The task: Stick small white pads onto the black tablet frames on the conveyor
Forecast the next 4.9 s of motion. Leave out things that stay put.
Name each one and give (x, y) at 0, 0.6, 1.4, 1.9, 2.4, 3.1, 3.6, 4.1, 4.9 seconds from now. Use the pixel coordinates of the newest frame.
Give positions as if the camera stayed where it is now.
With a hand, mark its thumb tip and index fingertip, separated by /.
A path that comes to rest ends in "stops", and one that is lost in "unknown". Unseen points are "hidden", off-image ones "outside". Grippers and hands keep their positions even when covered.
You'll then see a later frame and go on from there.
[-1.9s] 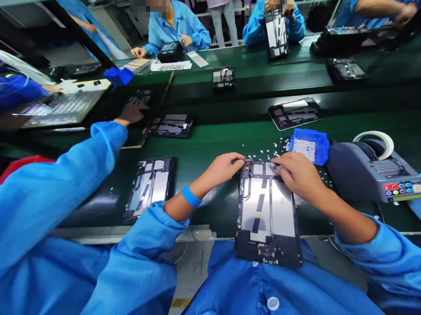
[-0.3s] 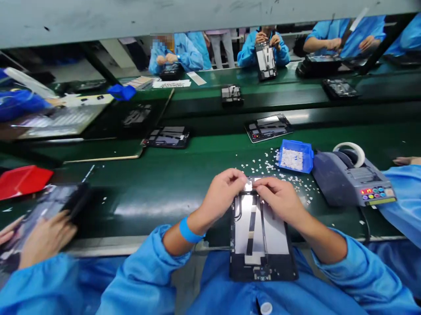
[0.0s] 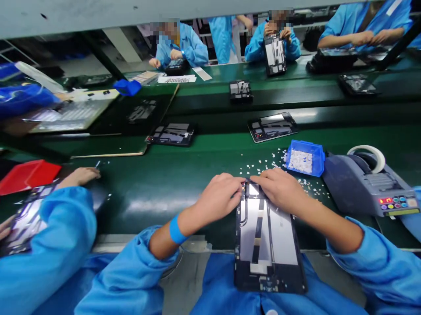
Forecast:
black tablet frame with silver panels: (268, 234) (268, 234) (268, 234) (268, 234) (268, 234) (268, 234) (262, 231) (211, 214) (149, 194)
left hand: (239, 192)/(240, 196) (241, 196)/(244, 197) (246, 181)/(246, 185) (245, 179)/(246, 184) (244, 182)/(245, 175) (247, 184)/(248, 174) (234, 222)/(231, 195) unknown
right hand: (262, 183)/(252, 180) (260, 187)/(251, 182) (260, 186)/(254, 184) (261, 187)/(253, 184) (260, 187)/(255, 185) (260, 185)/(254, 184) (286, 224)/(278, 203) (289, 194)/(282, 186) (261, 182)/(252, 180)

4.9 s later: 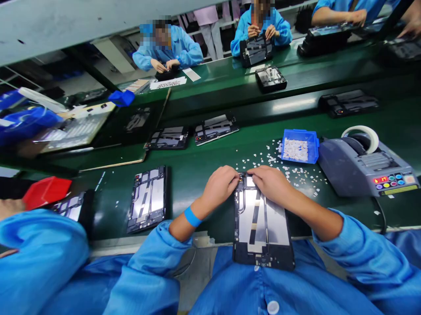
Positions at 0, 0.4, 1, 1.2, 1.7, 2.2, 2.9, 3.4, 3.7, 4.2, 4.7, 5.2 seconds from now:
left hand: (238, 179)/(239, 181) (238, 179)/(241, 179) (238, 183)/(240, 179) (238, 183)/(241, 183) (237, 188)/(240, 190) (242, 186)/(242, 186) (240, 182)/(237, 183) (238, 186)/(241, 187) (241, 184)/(241, 185) (241, 184)/(237, 183) (232, 182)/(237, 178) (235, 184)/(241, 178)
right hand: (254, 175)/(247, 174) (252, 175)/(246, 177) (244, 180)/(241, 181) (245, 181)/(243, 183) (242, 186)/(239, 187) (254, 180)/(252, 184) (279, 162)/(276, 164) (247, 183)/(245, 186) (264, 172)/(263, 175) (292, 152)/(291, 154) (246, 173)/(251, 181) (246, 174)/(253, 181)

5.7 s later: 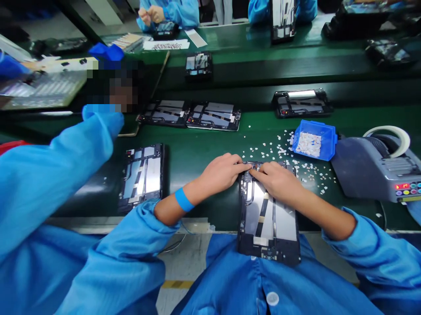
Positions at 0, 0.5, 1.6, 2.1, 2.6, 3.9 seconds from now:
left hand: (239, 169)/(249, 167) (241, 175)/(250, 169) (258, 169)/(256, 171) (246, 175)/(247, 175) (248, 169)/(249, 172) (251, 165)/(251, 160)
right hand: (260, 177)/(251, 171) (378, 200)/(373, 198) (266, 174)/(260, 176) (266, 169)/(256, 164) stops

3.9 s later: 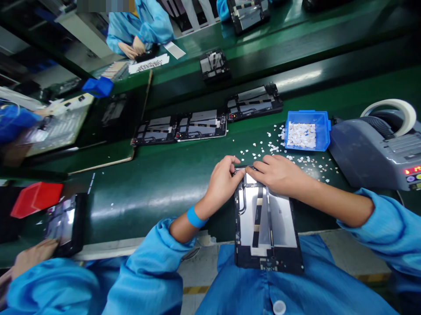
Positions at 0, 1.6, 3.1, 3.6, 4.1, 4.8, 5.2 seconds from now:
black tablet frame with silver panels: (266, 220) (155, 191) (119, 204) stops
black tablet frame with silver panels: (155, 130) (155, 130) (126, 129) (226, 168) (234, 227) (261, 228) (267, 232)
black tablet frame with silver panels: (201, 125) (201, 125) (195, 124) (279, 150) hidden hidden hidden
black tablet frame with silver panels: (254, 102) (254, 102) (189, 110) (263, 145) hidden hidden hidden
black tablet frame with silver panels: hidden (262, 204) (262, 204) (262, 204) (271, 201) hidden hidden
left hand: (241, 172)/(240, 166) (146, 195)/(140, 181) (132, 132)/(130, 128) (212, 181)/(210, 173) (222, 216)/(220, 199) (229, 221)/(230, 188) (215, 205)/(210, 184)

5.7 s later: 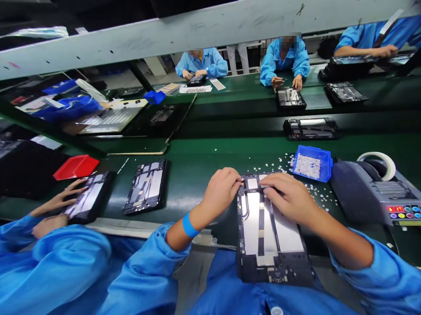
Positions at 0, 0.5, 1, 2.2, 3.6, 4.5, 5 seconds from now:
left hand: (239, 183)/(241, 184) (238, 185)/(243, 186) (240, 185)/(241, 186) (240, 186)/(240, 189) (240, 187)/(240, 188) (228, 184)/(233, 180) (232, 187)/(242, 181)
right hand: (266, 189)/(257, 185) (245, 182)/(241, 186) (248, 179)/(246, 184) (249, 183)/(247, 185) (252, 184)/(249, 188) (260, 173)/(259, 180) (247, 176)/(251, 183)

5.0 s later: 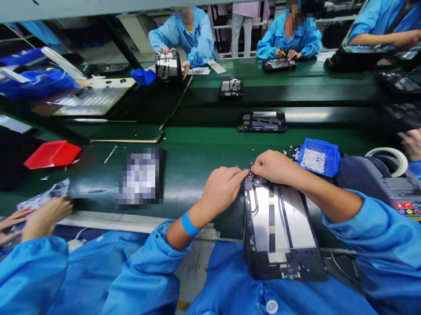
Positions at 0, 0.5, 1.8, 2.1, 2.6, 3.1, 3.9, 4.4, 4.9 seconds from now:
left hand: (239, 180)/(249, 174) (239, 178)/(247, 173) (240, 179)/(248, 173) (248, 176)/(246, 160) (240, 170)/(237, 160) (250, 182)/(248, 169) (265, 173)/(261, 176) (252, 181)/(252, 183) (251, 175)/(252, 180)
right hand: (255, 169)/(260, 176) (256, 168)/(260, 177) (295, 175)/(281, 171) outside (406, 225)/(405, 231) (410, 217)/(410, 226) (287, 182)/(283, 187) (270, 172)/(261, 171) (271, 174)/(262, 171)

